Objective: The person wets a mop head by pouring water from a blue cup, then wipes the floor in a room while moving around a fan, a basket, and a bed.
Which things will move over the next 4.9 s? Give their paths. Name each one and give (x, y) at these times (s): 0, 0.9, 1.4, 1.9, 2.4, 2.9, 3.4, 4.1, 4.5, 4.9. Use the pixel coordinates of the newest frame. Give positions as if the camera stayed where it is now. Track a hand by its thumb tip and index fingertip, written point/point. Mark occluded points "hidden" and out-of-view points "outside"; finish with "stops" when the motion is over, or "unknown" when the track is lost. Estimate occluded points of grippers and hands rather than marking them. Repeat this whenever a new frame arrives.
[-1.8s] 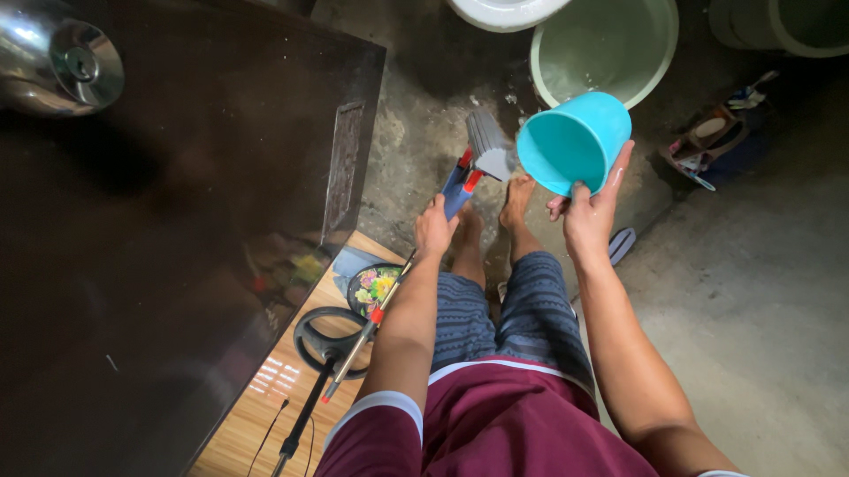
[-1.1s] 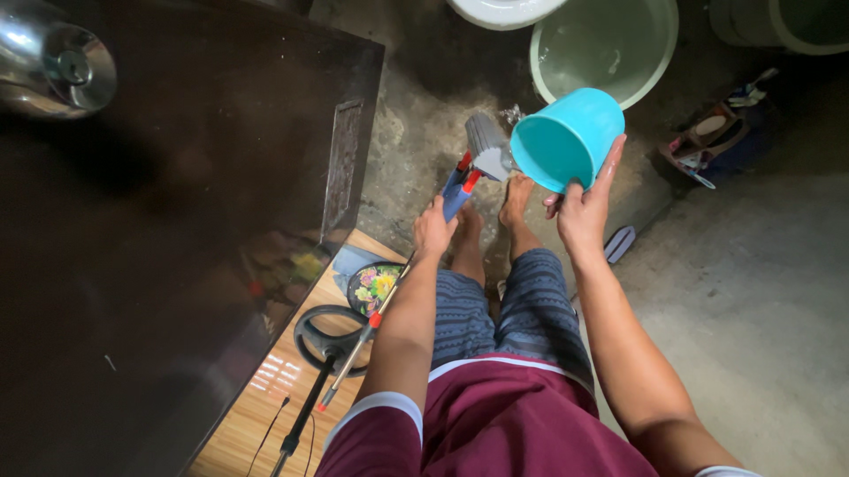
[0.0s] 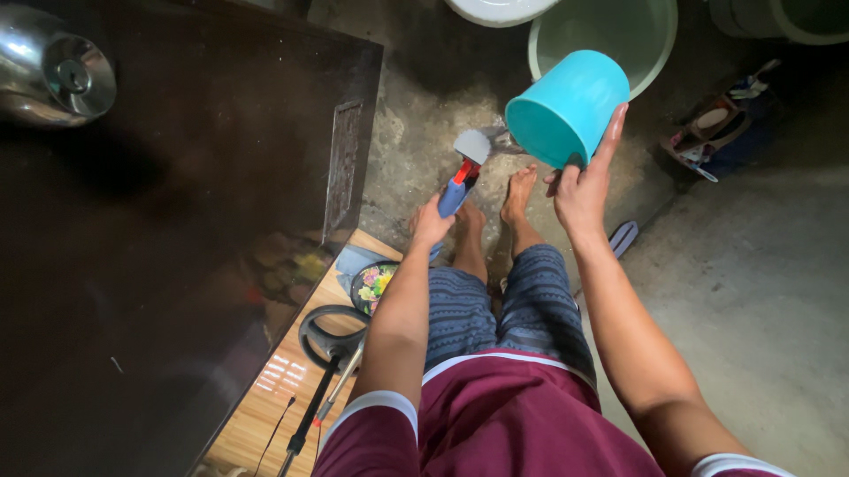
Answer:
blue plastic cup: (566, 110) (553, 106) (559, 111) (597, 40) stops
blue and red sponge mop: (424, 242) (417, 249) (419, 245) (429, 233) (468, 263) (441, 304) (444, 316) (455, 317) (456, 313) (475, 309)
left hand: (453, 219)/(442, 186) (452, 216)/(437, 198) (451, 218)/(437, 198) (456, 210)/(436, 195) (458, 200)/(448, 209) (466, 334)/(458, 327) (401, 302)/(453, 297) (446, 294)/(470, 321) (429, 307)/(471, 320) (476, 316)/(492, 319)
right hand: (578, 172)/(631, 105) (557, 179)/(602, 108) (555, 176)/(603, 124) (516, 186)/(524, 160) (450, 211)/(466, 191) (422, 218)/(442, 222) (424, 318)/(432, 310) (430, 300)/(429, 292) (438, 261)/(432, 251) (424, 247)/(419, 236)

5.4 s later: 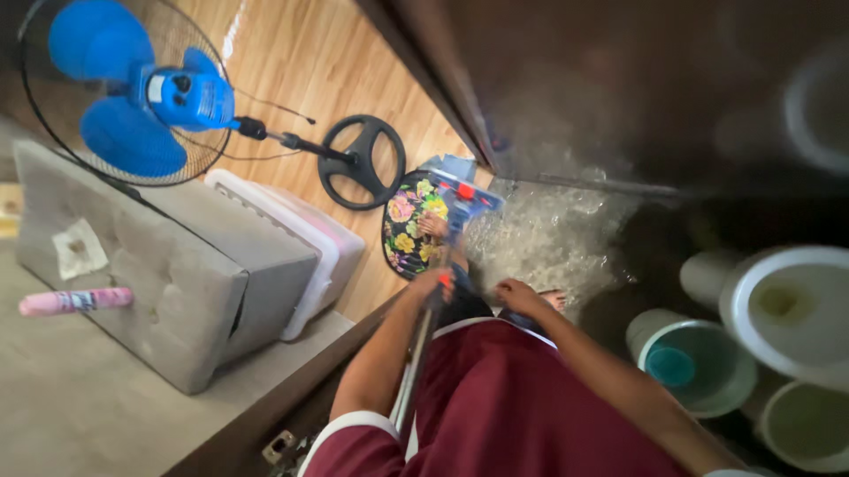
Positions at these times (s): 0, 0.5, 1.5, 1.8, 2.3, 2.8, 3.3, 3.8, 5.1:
blue and red sponge mop: (444, 276) (388, 177) outside outside outside outside outside outside outside
left hand: (455, 264)/(456, 275) (390, 157)/(405, 172) (210, 11)/(227, 46) outside outside outside outside outside outside
right hand: (488, 289)/(491, 286) (377, 210)/(375, 226) (386, 46)/(384, 52) (394, 9)/(392, 10) outside outside outside outside outside

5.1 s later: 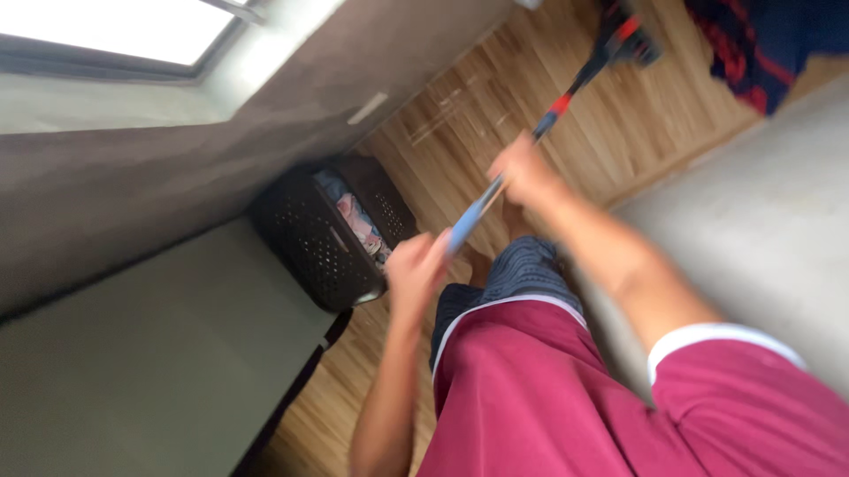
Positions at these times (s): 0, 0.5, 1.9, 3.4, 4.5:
blue and red sponge mop: (545, 123) (473, 159) (364, 268) (417, 309) (442, 463)
left hand: (444, 241)/(436, 269) (361, 327)/(353, 357) (404, 204)/(401, 203) (420, 229)/(439, 240) (475, 382)/(463, 385)
right hand: (504, 182)/(496, 177) (445, 225)/(440, 223) (353, 375)/(341, 365) (418, 344)/(432, 342) outside

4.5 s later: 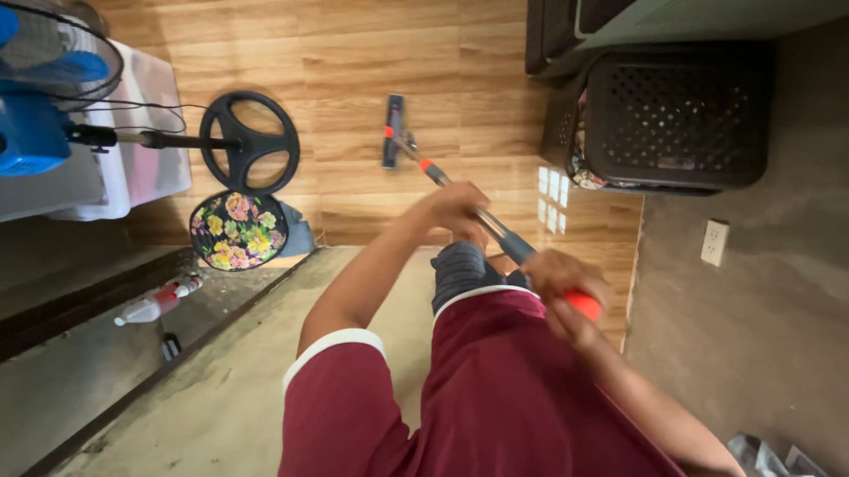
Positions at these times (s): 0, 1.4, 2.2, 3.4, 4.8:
blue and red sponge mop: (442, 179) outside outside outside outside
left hand: (477, 235)/(474, 215) (425, 60)/(426, 53) outside outside outside
right hand: (562, 306)/(549, 292) outside outside outside outside

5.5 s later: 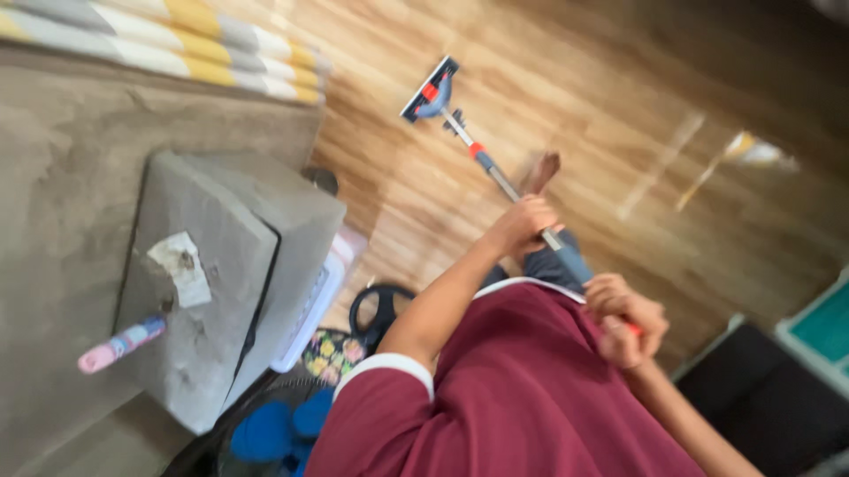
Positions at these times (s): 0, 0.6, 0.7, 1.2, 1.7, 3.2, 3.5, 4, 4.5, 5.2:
blue and red sponge mop: (488, 166) outside outside outside outside outside outside outside outside outside
left hand: (557, 232)/(544, 231) (399, 39)/(398, 38) (381, 21)/(379, 19) outside outside outside outside outside outside outside
right hand: (610, 320)/(603, 308) (385, 29)/(375, 32) (367, 24)/(357, 26) outside outside outside outside outside outside (548, 17)/outside

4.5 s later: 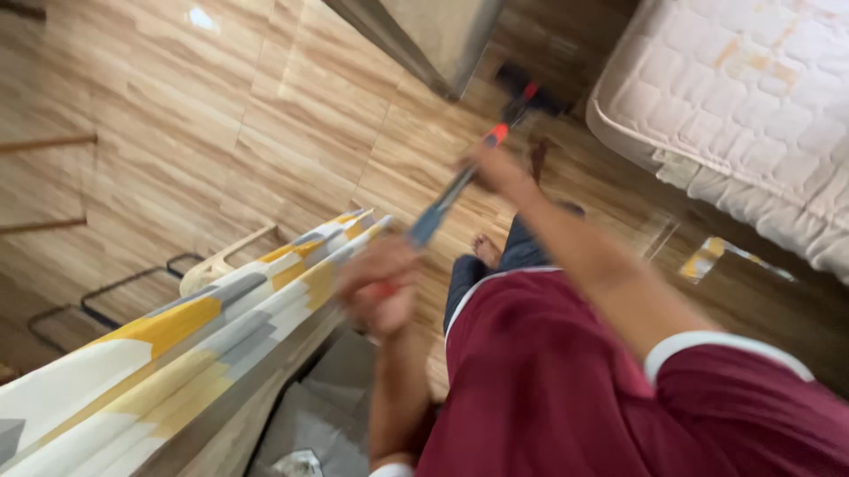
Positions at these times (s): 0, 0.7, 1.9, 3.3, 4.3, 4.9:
blue and red sponge mop: (486, 148) (683, 285) outside outside (754, 401) (726, 333)
left hand: (367, 295)/(389, 271) (569, 286)/(561, 305) (784, 386)/(783, 391) outside outside (674, 397)/(723, 389)
right hand: (461, 170)/(468, 174) (623, 278)/(638, 266) (767, 371)/(781, 368) (714, 395)/(725, 396) (681, 446)/(681, 425) (660, 412)/(655, 391)

